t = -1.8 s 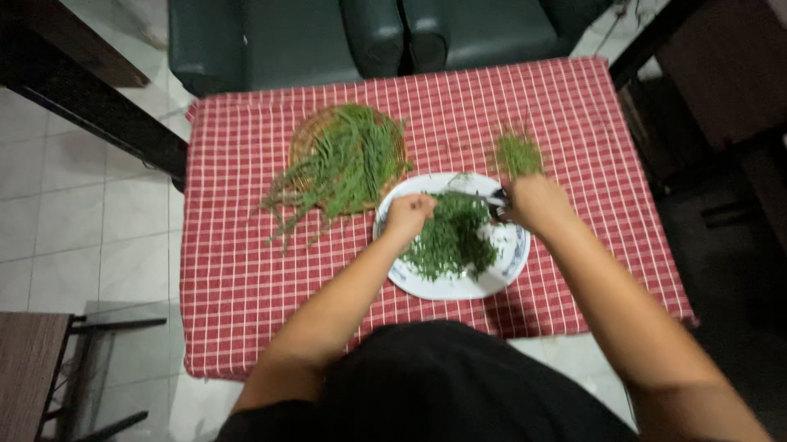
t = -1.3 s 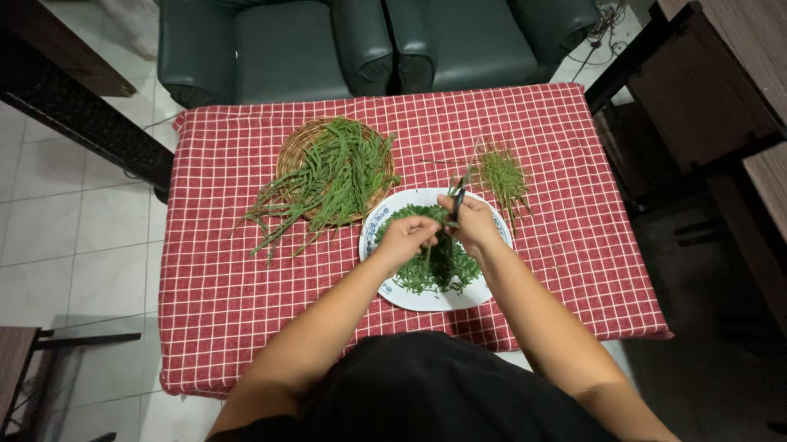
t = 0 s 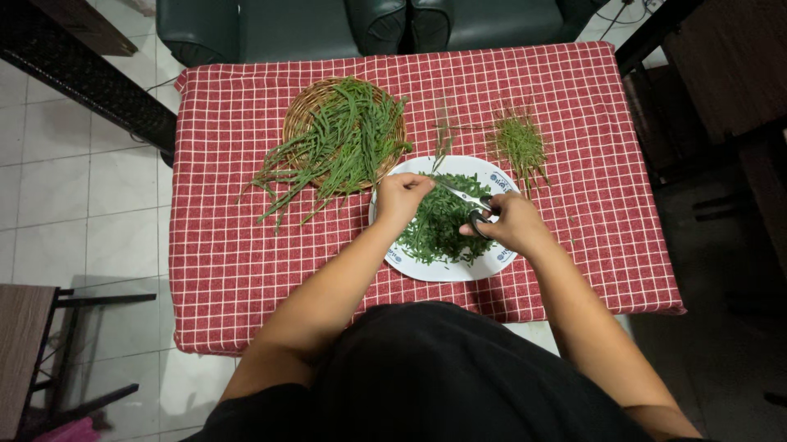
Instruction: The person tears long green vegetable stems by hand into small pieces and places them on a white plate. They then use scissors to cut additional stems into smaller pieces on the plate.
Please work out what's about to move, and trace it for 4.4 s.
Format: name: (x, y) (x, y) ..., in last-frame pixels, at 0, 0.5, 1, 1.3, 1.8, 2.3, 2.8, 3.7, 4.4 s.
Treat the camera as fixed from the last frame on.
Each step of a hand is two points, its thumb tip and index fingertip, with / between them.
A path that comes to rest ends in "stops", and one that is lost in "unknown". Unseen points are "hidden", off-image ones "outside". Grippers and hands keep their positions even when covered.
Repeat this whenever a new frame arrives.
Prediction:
black-handled scissors: (473, 204) (469, 201) (452, 214) (441, 211) (432, 210) (434, 210) (460, 175) (439, 212) (438, 214)
thin green leafy sprig: (439, 160) (435, 168) (439, 170) (435, 157) (433, 156) (423, 160) (429, 174) (439, 160) (438, 157)
right hand: (463, 234)/(491, 212) (464, 226)/(490, 207) (458, 216)/(454, 243) (453, 213)/(447, 241) (444, 213)/(440, 238) (442, 216)/(439, 241) (449, 174)/(436, 191) (434, 222)/(444, 248) (434, 226)/(437, 249)

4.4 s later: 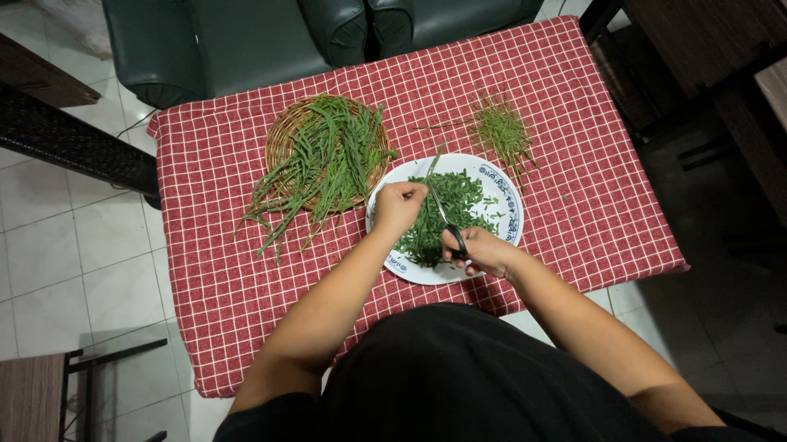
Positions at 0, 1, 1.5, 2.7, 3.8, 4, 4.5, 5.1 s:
black-handled scissors: (448, 225) (451, 221) (449, 217) (518, 100) (547, 191) stops
short green leafy stem piece: hidden hidden hidden hidden (431, 179) (427, 190) (459, 168) (454, 171)
left hand: (425, 190)/(423, 188) (424, 190)/(431, 193) (421, 188)/(427, 193) (402, 188)/(407, 187) (422, 197)/(420, 195) (421, 202)/(418, 200) (424, 221)/(420, 206) (444, 198)/(435, 193)
right hand: (444, 235)/(450, 256) (449, 228)/(453, 255) (447, 226)/(456, 250) (516, 117)/(529, 120) (432, 184)/(431, 184) (432, 186)/(431, 183) (454, 173)/(454, 177) (452, 174)/(450, 177)

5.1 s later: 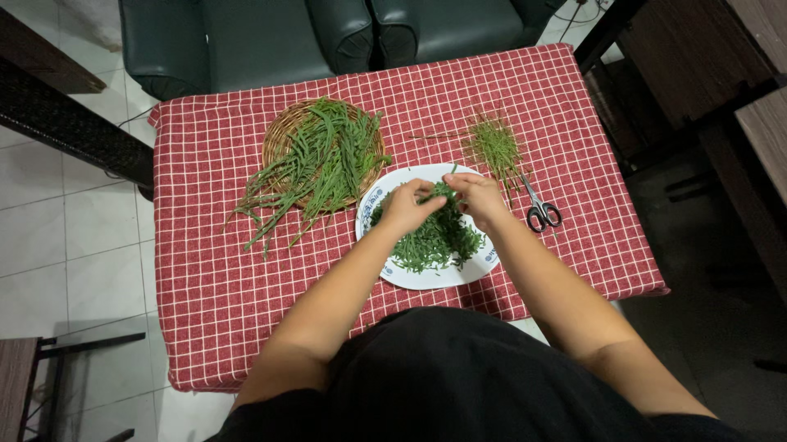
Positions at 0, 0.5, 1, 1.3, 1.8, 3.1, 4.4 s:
short green leafy stem piece: (451, 176) (441, 194) (452, 196) (434, 195) (438, 193) (484, 159) hidden
left hand: (439, 202)/(431, 196) (418, 208)/(414, 204) (411, 203)/(409, 201) (425, 202)/(421, 199) (431, 201)/(426, 196) (420, 190)/(415, 185) (427, 205)/(420, 198)
right hand: (449, 178)/(447, 182) (454, 191)/(453, 191) (457, 196)/(458, 197) (441, 193)/(447, 200) (445, 202)/(440, 192) (487, 151)/(485, 156) (459, 165)/(458, 170)

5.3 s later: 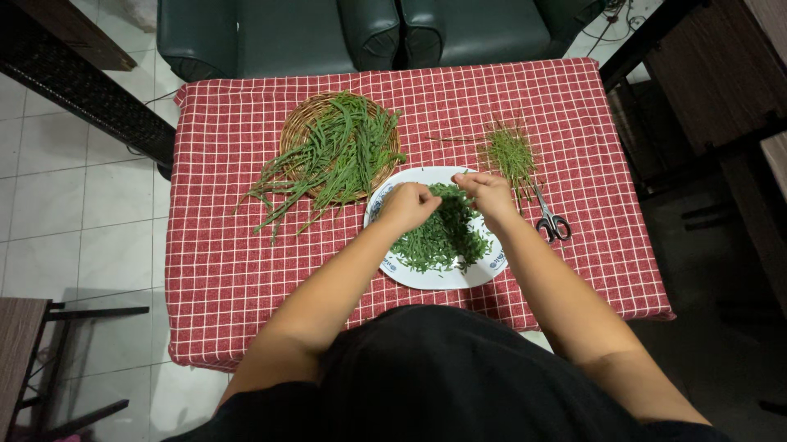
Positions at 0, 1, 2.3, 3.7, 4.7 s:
left hand: (440, 201)/(433, 202) (413, 202)/(411, 200) (417, 190)/(418, 187) (440, 205)/(436, 200) (407, 196)/(407, 195)
right hand: (458, 176)/(456, 183) (445, 193)/(445, 195) (487, 170)/(491, 156) (451, 188)/(452, 194) (447, 199)/(444, 195)

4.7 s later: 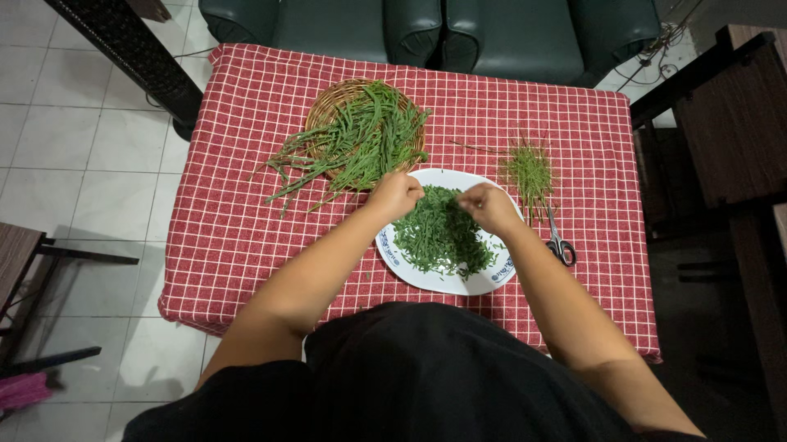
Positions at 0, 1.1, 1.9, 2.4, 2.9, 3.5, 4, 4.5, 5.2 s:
left hand: (420, 193)/(420, 192) (436, 209)/(429, 208) (450, 195)/(450, 194) (446, 181)/(448, 180) (456, 188)/(452, 192) (431, 206)/(428, 201) (436, 205)/(435, 202) (444, 202)/(441, 200) (446, 196)/(445, 195)
right hand: (459, 204)/(456, 200) (491, 186)/(503, 174) (461, 192)/(458, 184) (453, 214)/(450, 206) (463, 198)/(463, 202) (529, 179)/(534, 176) (476, 199)/(478, 193) (464, 188)/(465, 192) (457, 198)/(457, 194)

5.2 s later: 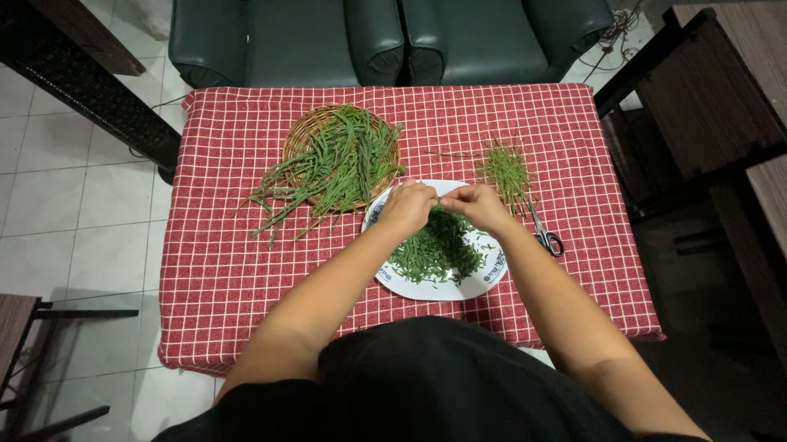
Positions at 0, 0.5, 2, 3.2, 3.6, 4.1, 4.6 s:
left hand: (434, 202)/(433, 201) (420, 203)/(420, 201) (415, 216)/(416, 206) (432, 214)/(431, 209) (445, 217)/(439, 202) (448, 215)/(440, 200) (421, 207)/(419, 207)
right hand: (445, 202)/(444, 199) (441, 213)/(444, 187) (509, 158)/(509, 148) (441, 207)/(440, 210) (457, 200)/(459, 204) (461, 200)/(462, 208) (448, 211)/(447, 203)

